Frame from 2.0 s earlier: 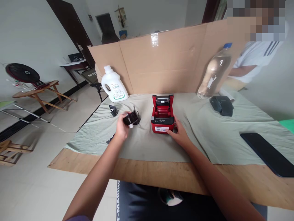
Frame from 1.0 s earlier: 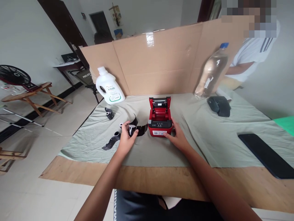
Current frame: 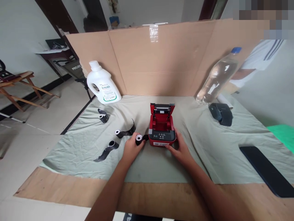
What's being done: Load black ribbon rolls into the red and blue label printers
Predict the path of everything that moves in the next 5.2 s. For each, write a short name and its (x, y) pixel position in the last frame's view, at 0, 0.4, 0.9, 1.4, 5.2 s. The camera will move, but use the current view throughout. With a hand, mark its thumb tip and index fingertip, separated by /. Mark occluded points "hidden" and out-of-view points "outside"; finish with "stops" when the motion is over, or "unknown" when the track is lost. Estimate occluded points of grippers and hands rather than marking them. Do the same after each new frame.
red label printer: (162, 130) (162, 131) (162, 131) (161, 133) (163, 137)
black ribbon roll: (139, 139) (140, 141) (134, 138) (144, 118) (162, 138)
left hand: (144, 141)/(140, 138) (144, 142)/(141, 137) (138, 139)/(134, 136) (145, 122)/(145, 118) (162, 145)/(163, 133)

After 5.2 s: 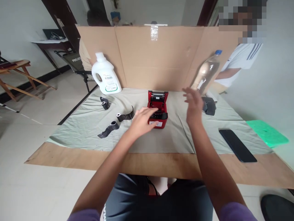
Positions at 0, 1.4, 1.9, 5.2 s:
red label printer: (158, 114) (157, 115) (157, 115) (114, 97)
black ribbon roll: (105, 104) (105, 104) (105, 104) (99, 111)
left hand: (157, 120)/(158, 111) (154, 118)/(148, 107) (153, 118)/(149, 111) (105, 116)/(94, 108)

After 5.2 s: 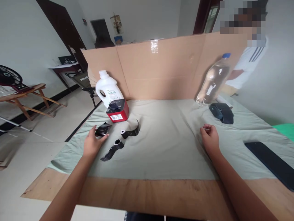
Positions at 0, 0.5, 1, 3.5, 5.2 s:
dark blue label printer: (221, 112) (221, 112) (221, 112) (221, 112) (167, 129)
black ribbon roll: (102, 131) (95, 141) (95, 142) hidden (103, 141)
left hand: (110, 134)/(98, 125) (103, 143)/(83, 135) (102, 144)/(86, 137) unknown
right hand: (202, 128)/(204, 126) (206, 130)/(208, 127) (206, 134)/(209, 129) (213, 113)/(225, 105) unknown

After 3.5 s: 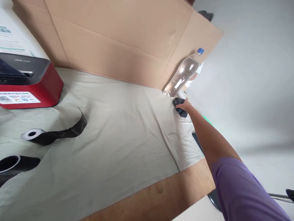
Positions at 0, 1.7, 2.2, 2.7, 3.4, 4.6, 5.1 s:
dark blue label printer: (180, 106) (130, 121) (130, 121) (130, 121) (128, 127) (130, 127) (131, 128)

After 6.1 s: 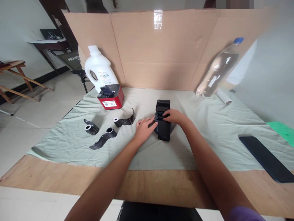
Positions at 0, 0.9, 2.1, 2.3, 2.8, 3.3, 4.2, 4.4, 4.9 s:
thin black ribbon roll with long tail: (111, 133) (111, 133) (111, 133) (111, 133) (111, 133) (111, 133) (108, 131) (115, 133) (163, 119)
black ribbon roll: (162, 117) (163, 116) (143, 117) (144, 115) (139, 114) (102, 108) (102, 125) stops
left hand: (156, 123)/(157, 118) (156, 123)/(157, 118) (145, 121)/(146, 112) (143, 118)/(143, 110) (142, 116)/(142, 116) (104, 108)/(104, 110) (111, 130)/(109, 123) (121, 126)/(119, 122) (165, 126)/(155, 113)
right hand: (164, 120)/(162, 118) (166, 120)/(164, 116) (146, 117)/(149, 117) (149, 118)/(148, 118) (149, 119)/(150, 110) (139, 135)/(135, 126) (139, 136)/(135, 127) (138, 131)/(135, 124) (165, 112)/(161, 109)

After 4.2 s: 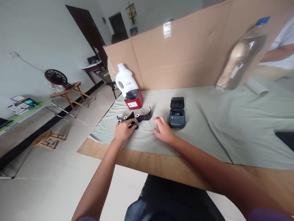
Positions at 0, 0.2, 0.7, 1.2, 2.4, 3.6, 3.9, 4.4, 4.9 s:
thin black ribbon roll with long tail: (133, 125) (137, 126) (176, 114) (175, 115) (177, 114) hidden hidden hidden hidden
left hand: (134, 124)/(133, 118) (141, 120)/(140, 117) (177, 120)/(169, 110) (176, 125)/(177, 118) (177, 121)/(179, 117) (173, 120)/(177, 118) (173, 118)/(174, 112) (173, 113)/(171, 107) (173, 115)/(172, 108)
right hand: (156, 128)/(152, 121) (154, 123)/(152, 118) (177, 108)/(174, 106) (179, 112)/(176, 110) (181, 100)/(180, 98) (179, 113)/(178, 109) stops

